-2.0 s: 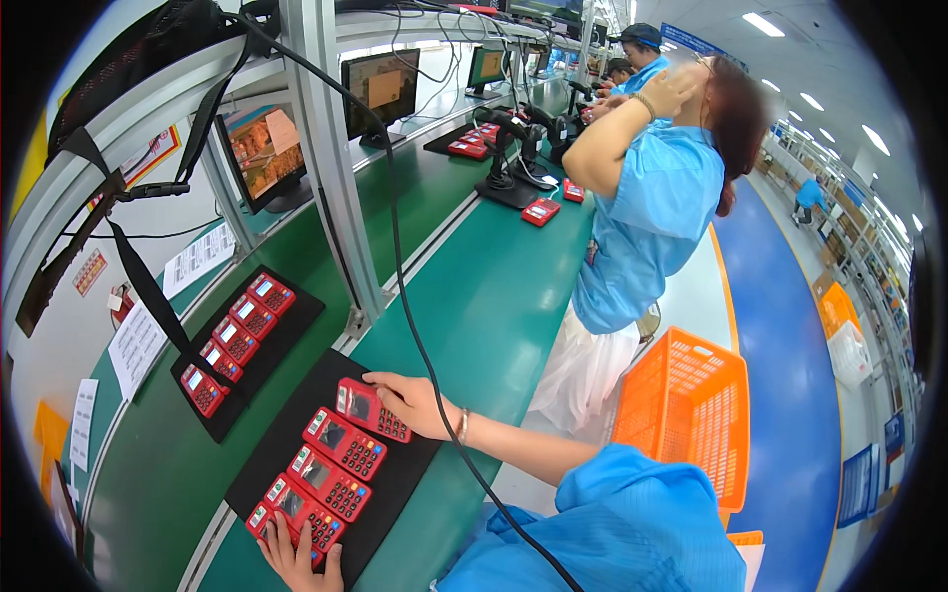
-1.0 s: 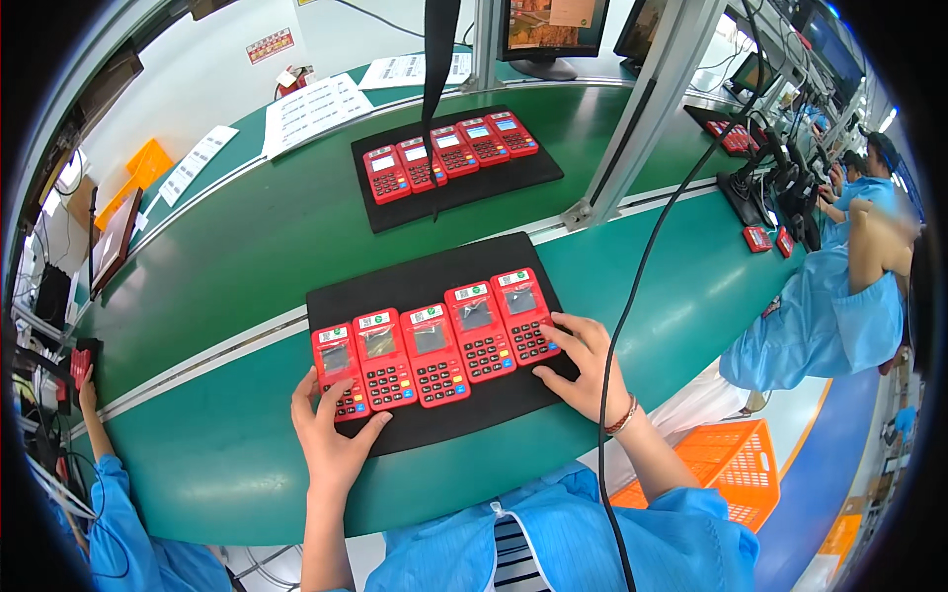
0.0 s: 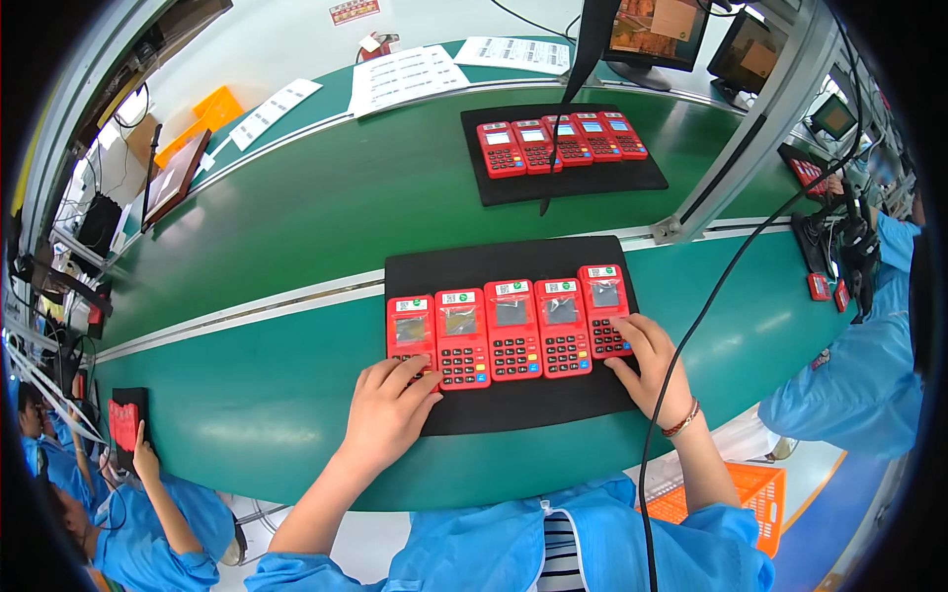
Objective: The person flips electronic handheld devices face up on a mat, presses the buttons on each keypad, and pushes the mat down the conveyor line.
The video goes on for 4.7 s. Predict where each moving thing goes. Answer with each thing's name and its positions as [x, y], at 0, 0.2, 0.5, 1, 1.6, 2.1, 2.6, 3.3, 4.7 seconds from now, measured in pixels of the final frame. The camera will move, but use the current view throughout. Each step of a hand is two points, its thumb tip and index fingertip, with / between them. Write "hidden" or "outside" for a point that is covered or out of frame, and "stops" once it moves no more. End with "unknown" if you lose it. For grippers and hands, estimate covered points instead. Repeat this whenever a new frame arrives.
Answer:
left hand: [432, 396]/[434, 376] [442, 402]/[444, 369] [485, 425]/[467, 360] [477, 422]/[458, 356] [468, 405]/[452, 350] [475, 404]/[460, 351] [503, 388]/[491, 338] [491, 393]/[475, 347] [464, 383]/[449, 331]
right hand: [613, 363]/[617, 320] [599, 373]/[611, 321] [574, 406]/[586, 340] [561, 397]/[574, 341] [555, 390]/[566, 339] [560, 388]/[573, 338] [580, 370]/[589, 326] [572, 376]/[584, 332] unknown

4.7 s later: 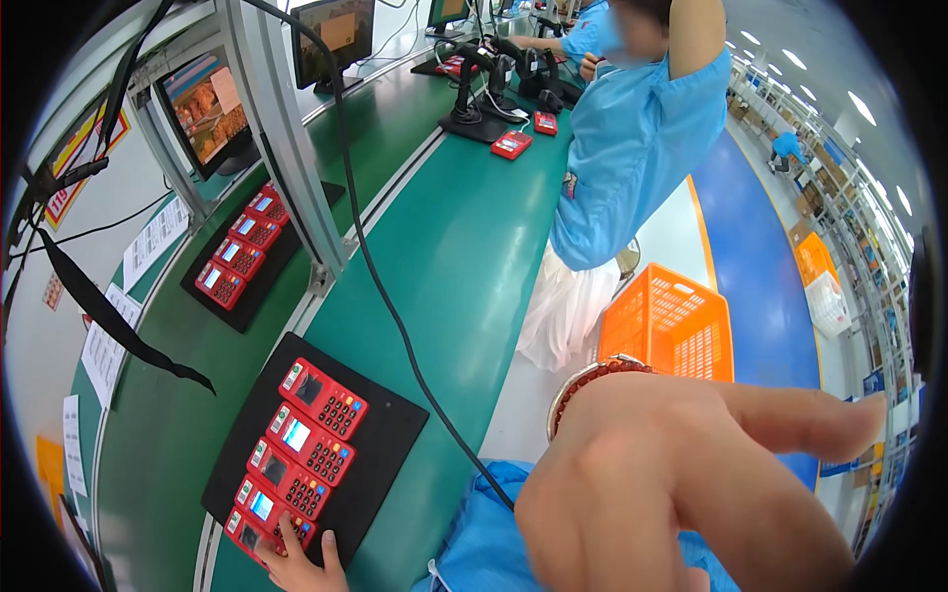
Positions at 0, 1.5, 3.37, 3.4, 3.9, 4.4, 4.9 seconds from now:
left hand: [325, 532]/[279, 511] [336, 525]/[292, 505] [327, 528]/[279, 508] [327, 528]/[278, 508] [331, 527]/[290, 511] [328, 538]/[282, 523] [329, 549]/[292, 528]
right hand: [815, 482]/outside [394, 527]/[376, 522] [326, 484]/[304, 454] [326, 485]/[304, 454] [344, 490]/[315, 461] [343, 471]/[315, 438] [373, 406]/[354, 380]

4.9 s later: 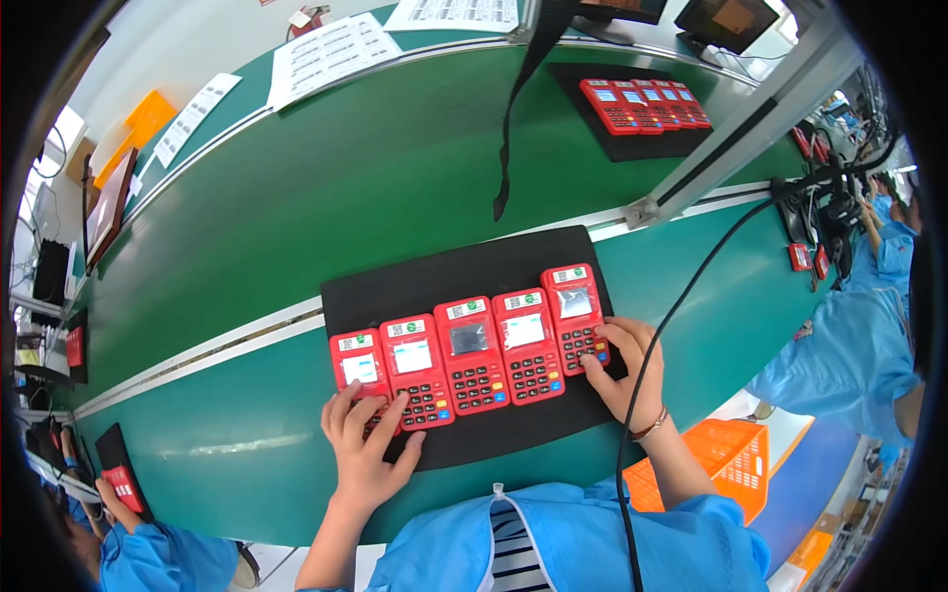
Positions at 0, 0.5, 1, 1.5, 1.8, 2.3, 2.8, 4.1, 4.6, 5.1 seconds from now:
left hand: [412, 437]/[403, 399] [492, 415]/[492, 375] [481, 406]/[475, 369] [404, 416]/[358, 366] [409, 418]/[366, 359] [424, 419]/[373, 367] [418, 424]/[367, 375] [436, 438]/[433, 402] [385, 431]/[387, 407] [400, 428]/[401, 402]
right hand: [587, 360]/[601, 330] [590, 355]/[604, 327] [571, 358]/[588, 329] [571, 356]/[588, 328] [573, 355]/[591, 328] [577, 332]/[592, 307] [584, 358]/[594, 317] [582, 363]/[598, 326] [562, 374]/[543, 354] [572, 374]/[550, 352]

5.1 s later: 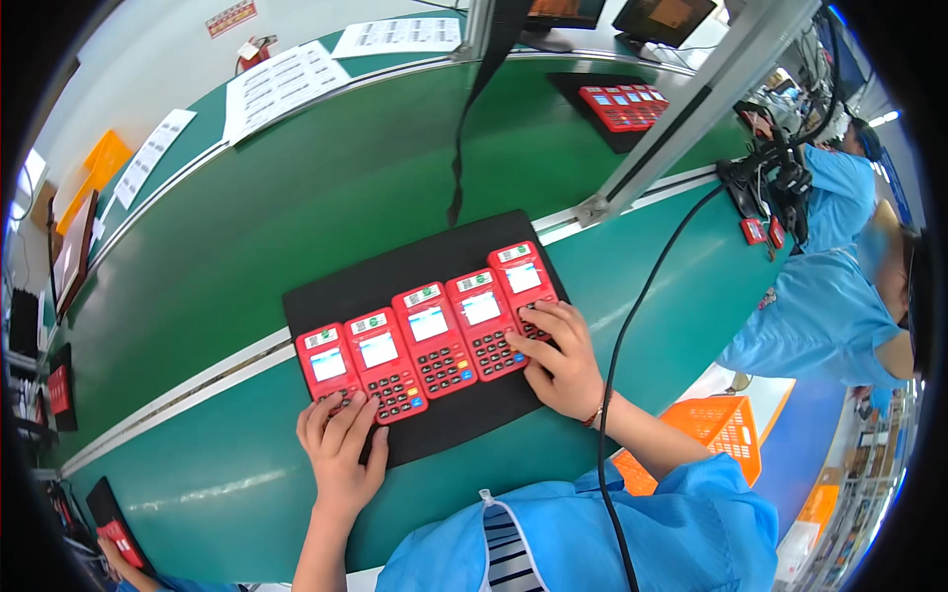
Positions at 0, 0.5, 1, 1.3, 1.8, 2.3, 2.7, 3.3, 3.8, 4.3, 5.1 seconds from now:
left hand: [375, 433]/[373, 404] [376, 429]/[373, 405] [386, 431]/[378, 404] [384, 430]/[377, 401] [383, 429]/[378, 402] [339, 412]/[312, 383] [348, 401]/[309, 364] [364, 392]/[322, 347] [364, 420]/[315, 348] [362, 418]/[319, 350] [357, 400]/[330, 355]
right hand: [535, 359]/[510, 338] [488, 390]/[465, 365] [483, 388]/[467, 359] [459, 405]/[438, 373] [432, 414]/[409, 384] [515, 361]/[505, 337] [472, 373]/[461, 355] [458, 395]/[443, 369] [436, 410]/[420, 384] [439, 419]/[418, 398] [436, 420]/[407, 386]

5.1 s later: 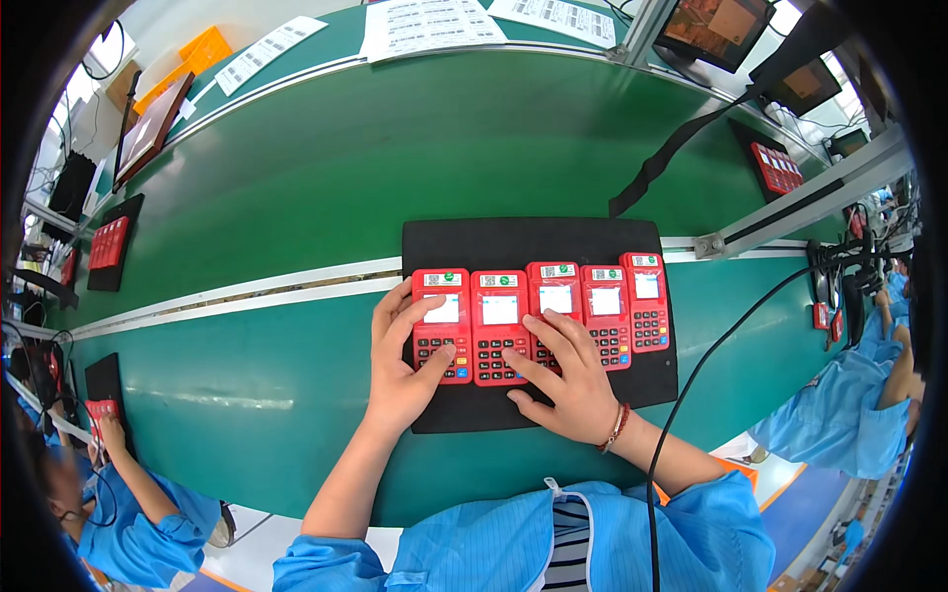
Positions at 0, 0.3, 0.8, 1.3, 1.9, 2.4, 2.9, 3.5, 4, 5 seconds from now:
black tray mat: [539, 324] [539, 324] [539, 324] [539, 324] [539, 324] [539, 324] [539, 324] [539, 324] [539, 324] [608, 136]
red handheld keypad terminal: [441, 326] [441, 326] [441, 326] [441, 326] [441, 326] [441, 326] [441, 326] [441, 326] [441, 326] [544, 107]
red handheld keypad terminal: [501, 327] [501, 327] [501, 327] [501, 327] [501, 327] [501, 327] [501, 327] [501, 327] [501, 327] [592, 118]
red handheld keypad terminal: [555, 315] [555, 315] [555, 315] [555, 315] [555, 315] [555, 315] [555, 315] [555, 315] [555, 315] [620, 113]
red handheld keypad terminal: [606, 317] [606, 317] [606, 317] [606, 317] [606, 317] [606, 317] [606, 317] [606, 317] [606, 317] [653, 119]
red handheld keypad terminal: [646, 302] [646, 302] [646, 302] [646, 302] [646, 302] [646, 302] [646, 302] [646, 302] [646, 302] [681, 126]
black tray mat: [107, 407] [107, 407] [107, 407] [107, 407] [107, 407] [107, 407] [107, 407] [107, 407] [107, 407] [215, 357]
left hand: [447, 352]/[438, 299] [446, 371]/[433, 296] [453, 355]/[430, 297] [547, 358]/[557, 308] [544, 341]/[554, 301] [549, 363]/[558, 316] [569, 374]/[563, 312] [557, 362]/[553, 305] [559, 370]/[556, 318] [422, 215]/[428, 192]
right hand: [519, 395]/[509, 354] [520, 400]/[507, 377] [596, 378]/[596, 355] [606, 383]/[608, 364] [596, 385]/[606, 348] [623, 379]/[631, 354] [634, 369]/[644, 345] [626, 364]/[642, 330] [634, 369]/[643, 345] [584, 206]/[582, 184]

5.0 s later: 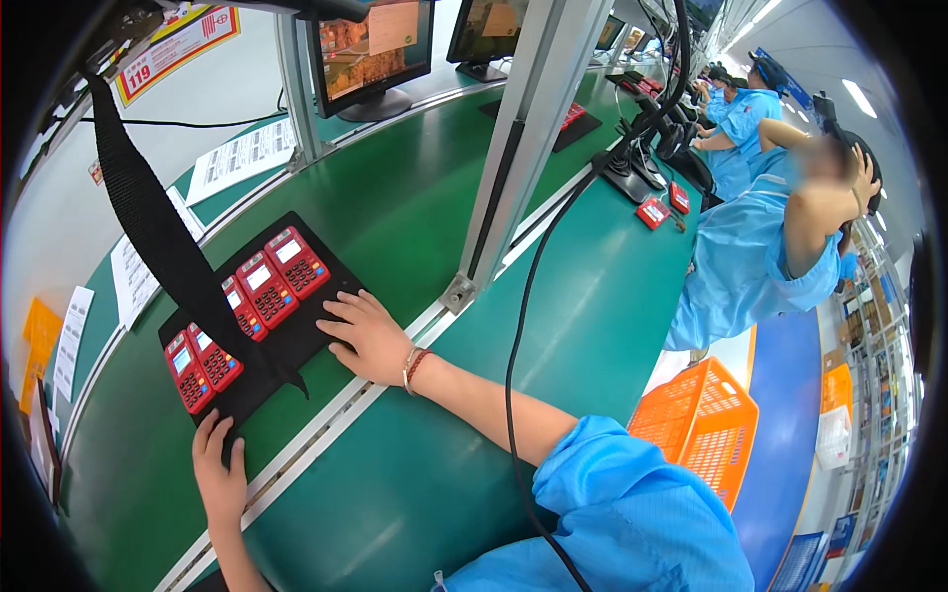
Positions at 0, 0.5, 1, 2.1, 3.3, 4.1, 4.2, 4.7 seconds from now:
black tray mat: [259, 326] [269, 352] stops
red handheld keypad terminal: [188, 371] [191, 411] stops
red handheld keypad terminal: [215, 354] [219, 384] stops
red handheld keypad terminal: [241, 309] [247, 337] stops
red handheld keypad terminal: [267, 289] [277, 310] stops
red handheld keypad terminal: [298, 262] [311, 277] stops
black tray mat: outside [224, 589] [316, 549] [388, 445] stops
red handheld keypad terminal: hidden hidden outside [327, 561] [302, 524] [310, 519] stops
red handheld keypad terminal: hidden hidden outside [362, 531] [342, 504] stops
red handheld keypad terminal: hidden hidden outside [385, 475] stops
red handheld keypad terminal: hidden hidden [350, 573] [464, 464] [439, 432] [428, 421] stops
red handheld keypad terminal: hidden hidden [379, 541] [498, 422] [498, 422] [469, 405] stops
left hand: [231, 447]/[222, 426] outside outside [342, 582]/[293, 551] [360, 540]/[321, 510] [374, 534]/[342, 511] [373, 533]/[340, 510] [354, 554]/[343, 538]
right hand: [334, 346]/[321, 327] [336, 389]/[329, 378] [384, 521]/[360, 485] [407, 548]/[378, 525] [451, 469]/[437, 431] [489, 399]/[477, 366] [475, 406]/[464, 371] [498, 442]/[482, 415]

